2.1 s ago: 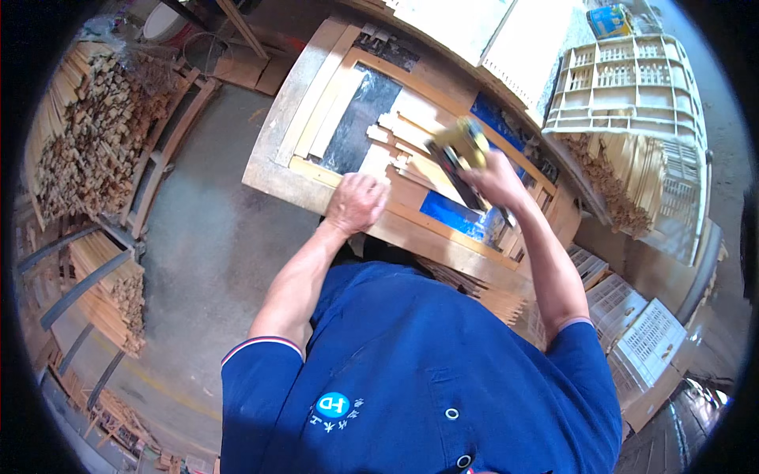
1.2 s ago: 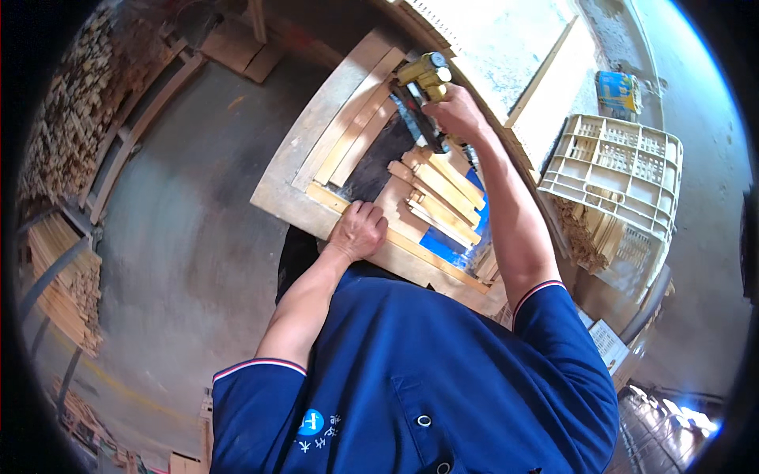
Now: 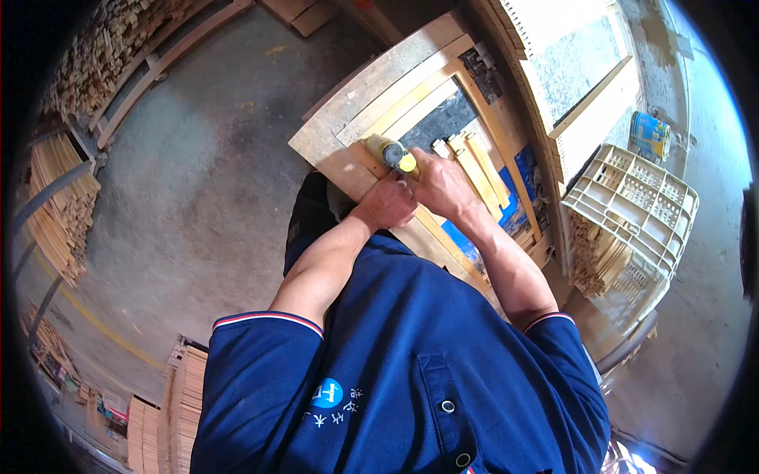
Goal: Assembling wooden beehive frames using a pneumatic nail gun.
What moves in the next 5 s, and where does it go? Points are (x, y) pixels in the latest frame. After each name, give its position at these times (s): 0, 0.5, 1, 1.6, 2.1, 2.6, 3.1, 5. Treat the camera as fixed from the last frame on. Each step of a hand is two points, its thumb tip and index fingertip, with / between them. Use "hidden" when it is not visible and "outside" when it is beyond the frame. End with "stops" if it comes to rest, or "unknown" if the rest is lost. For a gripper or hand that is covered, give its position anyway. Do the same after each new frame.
gold pneumatic nail gun: (394, 155) (381, 170) (413, 180) (524, 280) (530, 261) (531, 274) stops
assembled wooden beehive frame: (448, 175) (448, 175) (448, 175) (448, 175) (448, 175) (449, 170) (475, 207) hidden
left hand: (411, 206)/(407, 203) (414, 210)/(418, 195) (404, 211)/(405, 200) (391, 190)/(396, 183) (377, 180)/(379, 174) (378, 181)/(381, 174) (399, 195)/(399, 181) (396, 232)/(395, 217)
right hand: (409, 180)/(409, 160) (401, 189)/(397, 169) (427, 206)/(422, 177) (511, 287)/(522, 283) (516, 265)/(526, 262) (491, 172)/(500, 168) (540, 268)/(551, 281) (414, 296)/(408, 291)

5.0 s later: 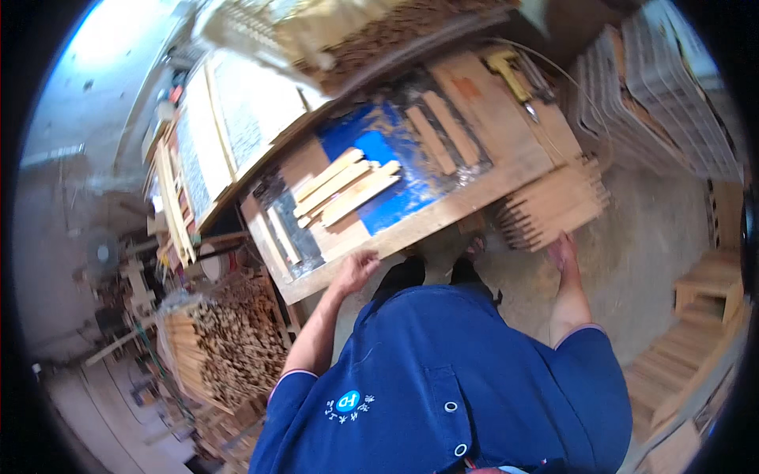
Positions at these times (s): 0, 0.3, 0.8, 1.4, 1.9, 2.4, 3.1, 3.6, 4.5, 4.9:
long thin wooden bottom bar: hidden (284, 58) (229, 102) (320, 116) (369, 228) (401, 231) (408, 229) stops
long wooden top bar: hidden hidden hidden hidden hidden (211, 158) (185, 138) (362, 109) (349, 142) (354, 136)
short wooden side bar: hidden hidden hidden hidden hidden hidden hidden hidden (363, 204) (347, 230)
short wooden side bar: hidden hidden hidden hidden hidden hidden hidden hidden (348, 175) (334, 187)
left hand: (377, 262)/(374, 255) (279, 151)/(277, 151) (252, 123)/(260, 127) (302, 251)/(304, 247) (321, 255)/(323, 249) (213, 189)/(214, 187) (209, 195)/(213, 201) (283, 235)/(271, 230) (355, 221)/(351, 213) (331, 262)/(330, 255)
right hand: (559, 228)/(557, 228) (572, 240)/(570, 244) (523, 272)/(529, 268) (240, 220)/(223, 209) (382, 214)/(393, 208) (395, 228)/(401, 225) (387, 205)/(389, 196) (265, 185)/(244, 178) (350, 140)/(351, 133) (349, 180)/(350, 172)

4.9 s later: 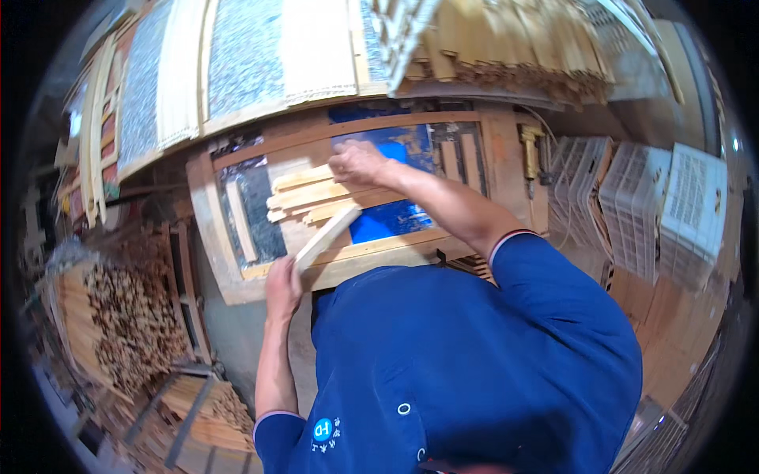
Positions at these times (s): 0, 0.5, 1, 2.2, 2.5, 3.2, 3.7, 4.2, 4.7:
gold pneumatic nail gun: (533, 149) (533, 149) (533, 149) (533, 149) (533, 149) (533, 149) (530, 139) (513, 180) (487, 128)
short wooden side bar: (325, 237) (341, 221) (228, 198) (218, 212) (232, 221) stops
short wooden side bar: (311, 177) (328, 144) (457, 173) (459, 173) (461, 161) (463, 174) stops
left hand: (293, 268)/(293, 258) (316, 253)/(309, 237) (238, 230)/(224, 222) (236, 231)/(230, 218) (304, 253)/(302, 241) (345, 257)/(340, 241) (370, 240)/(357, 226) stops
right hand: (337, 177)/(339, 168) (362, 151)/(363, 145) (462, 196)/(468, 182) (465, 199)/(466, 191) (464, 172)/(466, 167) (511, 183)/(518, 169) (523, 151)/(534, 138) (513, 196)/(517, 191) (484, 138)/(493, 141)

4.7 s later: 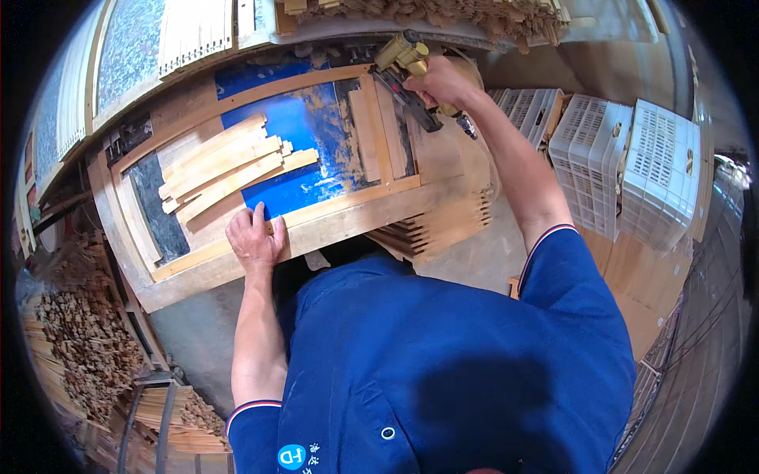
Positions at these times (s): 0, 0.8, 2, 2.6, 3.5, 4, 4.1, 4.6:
gold pneumatic nail gun: (406, 71) (400, 75) (415, 191) (108, 167) (118, 156) (158, 286) stops
left hand: (277, 218)/(259, 204) (278, 219)/(261, 204) (284, 213)/(267, 201) (223, 240)/(215, 238) (232, 242)/(222, 239) (255, 235)/(244, 218) (256, 233)/(244, 215) (257, 235)/(242, 207)
right hand: (403, 84)/(416, 87) (407, 92)/(421, 94) (442, 200)/(428, 183) (128, 167)/(137, 158) (139, 153)/(147, 142) (187, 267)/(176, 260) (188, 265)/(177, 259) (188, 262)/(179, 254)

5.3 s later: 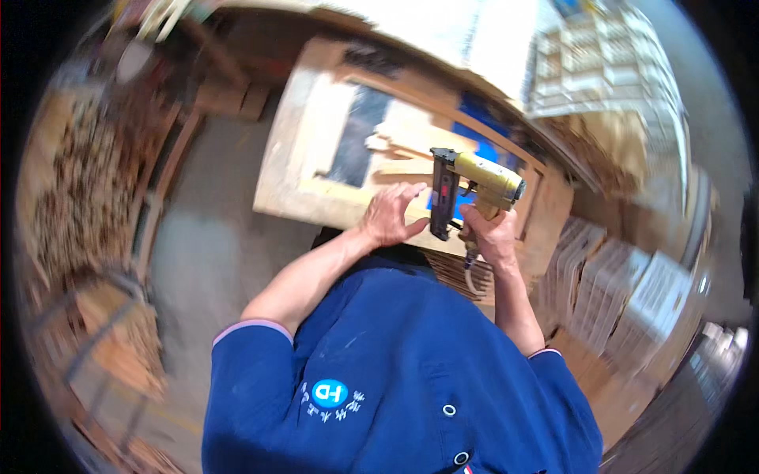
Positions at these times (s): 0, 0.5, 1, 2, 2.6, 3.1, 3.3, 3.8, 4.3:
gold pneumatic nail gun: (472, 187) (553, 264) (554, 291) (538, 292) (564, 278) (584, 265) (585, 262) (590, 254) (588, 262)
orange strip of nails: hidden hidden (561, 202) (532, 189) (584, 236) (595, 253) (592, 252) (597, 245) (605, 257)
left hand: (424, 220)/(421, 187) (514, 255)/(532, 224) (515, 262)/(535, 243) (528, 178)/(527, 178) (569, 230)/(569, 227) (576, 248)/(575, 241) (572, 249)/(570, 241) (581, 239)/(579, 232) (589, 252)/(587, 246)
right hand: (461, 207)/(461, 208) (547, 263)/(545, 261) (554, 291)/(552, 285) (540, 301)/(540, 290) (567, 289)/(564, 275) (585, 280)/(580, 261) (587, 277)/(582, 257) (590, 270)/(586, 249) (587, 277)/(587, 256)

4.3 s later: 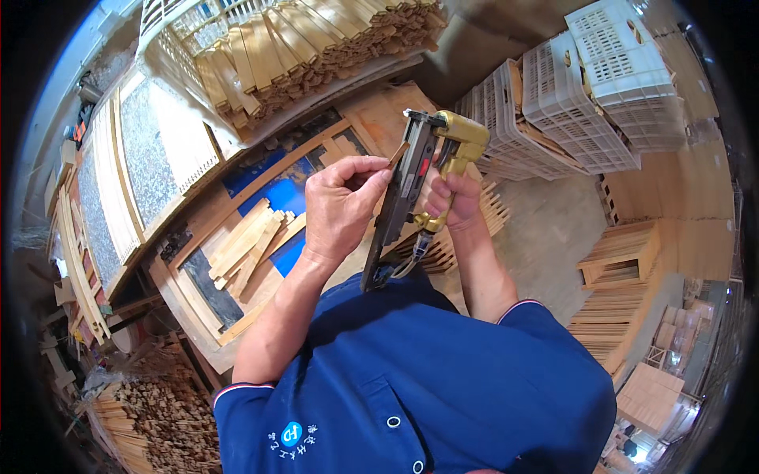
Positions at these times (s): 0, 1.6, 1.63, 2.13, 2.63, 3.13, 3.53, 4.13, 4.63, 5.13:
gold pneumatic nail gun: (436, 160) (227, 235) (215, 241) (232, 335) (234, 335) (238, 322) (392, 154) (418, 112) (430, 119) (430, 119)
long thin wooden bottom bar: (267, 302) (267, 302) (267, 302) (267, 302) (267, 302) (267, 302) (267, 302) (267, 302) (267, 302) (296, 295)
long wooden top bar: (251, 190) (251, 190) (251, 190) (251, 190) (251, 190) (251, 190) (251, 190) (251, 190) (259, 192) (255, 174)
short wooden side bar: (194, 303) (194, 303) (194, 303) (194, 303) (194, 303) (194, 303) (194, 303) (194, 303) (194, 303) (172, 300)
short wooden side bar: (333, 149) (333, 149) (333, 149) (333, 149) (333, 149) (333, 149) (333, 149) (333, 149) (345, 157) (367, 171)
left hand: (386, 172)/(384, 165) (209, 276)/(226, 248) (211, 278)/(228, 253) (292, 301)/(283, 295) (296, 300)/(275, 287) (293, 304)/(277, 292) (277, 315)/(263, 305) (285, 299)/(273, 292) (289, 292)/(276, 287) (307, 293)/(288, 298)
right hand: (454, 177)/(429, 155) (251, 221)/(261, 231) (234, 229)/(245, 238) (248, 322)/(236, 320) (246, 324)/(238, 320) (255, 311)/(246, 307) (402, 169)/(406, 154) (421, 126)/(422, 110) (271, 189)/(275, 170) (285, 172)/(275, 147)

